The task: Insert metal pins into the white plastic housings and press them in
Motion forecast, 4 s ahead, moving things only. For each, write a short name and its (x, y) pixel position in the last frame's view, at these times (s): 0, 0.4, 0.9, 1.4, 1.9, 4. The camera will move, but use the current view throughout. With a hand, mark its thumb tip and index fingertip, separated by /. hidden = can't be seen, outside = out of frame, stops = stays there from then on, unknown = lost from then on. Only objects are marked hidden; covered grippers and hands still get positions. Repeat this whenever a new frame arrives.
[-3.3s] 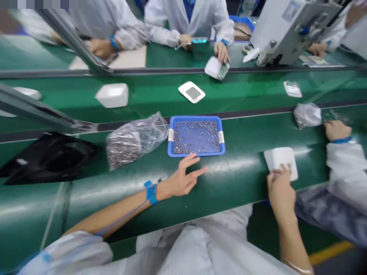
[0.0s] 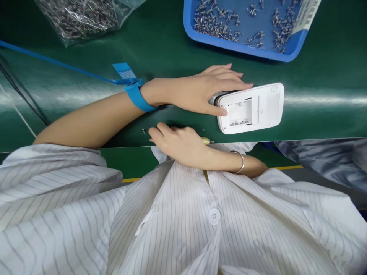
yellow-handled pressing tool: (205, 141) (205, 141) (205, 141) hidden hidden (263, 104)
small metal spring pin: (143, 131) (143, 131) (167, 127) (192, 122) (231, 114) hidden
left hand: (231, 118)/(256, 90) (233, 115)/(257, 92) (232, 112)/(254, 92) (235, 113)/(254, 91) (233, 123)/(258, 85) (236, 105)/(250, 86)
right hand: (156, 137)/(158, 136) (147, 125)/(148, 127) (151, 124)/(147, 126) (197, 128)/(198, 120) (235, 110)/(239, 110) unknown

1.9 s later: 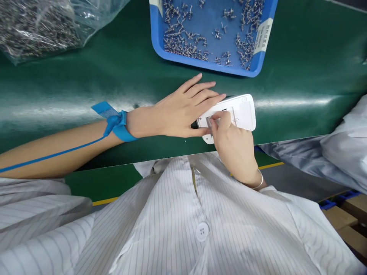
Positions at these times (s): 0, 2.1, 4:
yellow-handled pressing tool: hidden (229, 119) (277, 54)
left hand: (212, 132)/(231, 97) (213, 116)/(224, 98) (237, 139)/(259, 104)
right hand: (212, 120)/(218, 120) (343, 64)/(228, 67) (261, 49)/(249, 71)

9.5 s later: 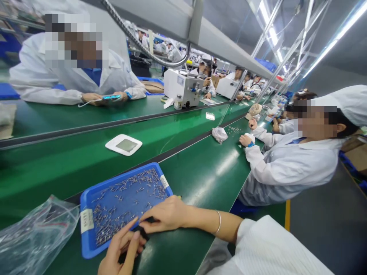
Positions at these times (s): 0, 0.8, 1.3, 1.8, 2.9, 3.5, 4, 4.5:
white plastic housing: hidden (208, 171) (208, 171) (208, 171) (167, 238) (170, 237) stops
small metal spring pin: hidden (151, 223) (151, 233) (193, 164) (167, 240) (166, 246) (164, 247) (166, 245)
left hand: (141, 235)/(135, 221) (136, 228)/(135, 215) (134, 229)/(138, 223) (136, 225)/(137, 224) (178, 251)/(168, 212) stops
right hand: (139, 226)/(142, 217) (155, 223)/(150, 221) (152, 231)/(156, 227) (201, 165)/(200, 163) (169, 244)/(170, 237) (167, 245)/(171, 241) (164, 248)/(169, 240) (167, 244)/(170, 239)

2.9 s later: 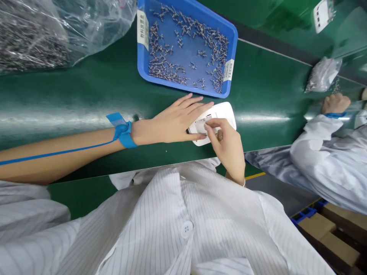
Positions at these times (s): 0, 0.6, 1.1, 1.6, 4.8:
white plastic housing: (213, 123) (213, 124) (215, 124) (215, 125) (214, 131)
small metal spring pin: (204, 125) (197, 127) (196, 126) (198, 127) hidden
right hand: (206, 128)/(206, 124) (201, 128)/(201, 127) (198, 127)/(200, 125) (202, 127)/(200, 125) (225, 138)/(218, 148)

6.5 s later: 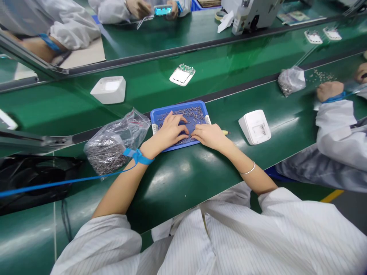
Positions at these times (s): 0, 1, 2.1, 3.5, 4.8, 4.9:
white plastic housing: (255, 127) (255, 127) (255, 127) (253, 126) (212, 163) (212, 163)
left hand: (188, 136)/(188, 134) (196, 134)/(196, 131) (193, 135)/(197, 126) (207, 169)/(213, 164) (210, 176)/(208, 155) (210, 176)/(208, 155)
right hand: (193, 136)/(193, 136) (193, 130)/(195, 128) (197, 130)/(192, 127) (258, 138)/(260, 135) (206, 165)/(209, 165) (206, 165)/(209, 164)

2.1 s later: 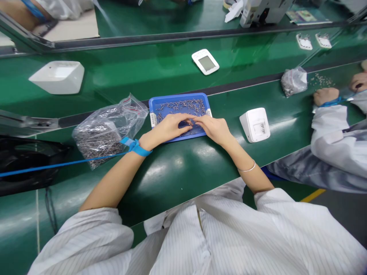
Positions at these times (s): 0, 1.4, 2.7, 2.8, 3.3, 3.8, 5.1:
white plastic housing: (255, 125) (254, 124) (211, 157) stops
left hand: (193, 128)/(197, 119) (206, 163)/(211, 159) (208, 171)/(207, 149) (208, 171)/(207, 149) (208, 172)/(207, 149) (206, 158)/(207, 147) (208, 162)/(207, 145)
right hand: (197, 123)/(192, 119) (258, 136)/(259, 133) (205, 159)/(207, 159) (205, 159)/(207, 159) (204, 159)/(208, 163) (223, 140)/(203, 152) unknown

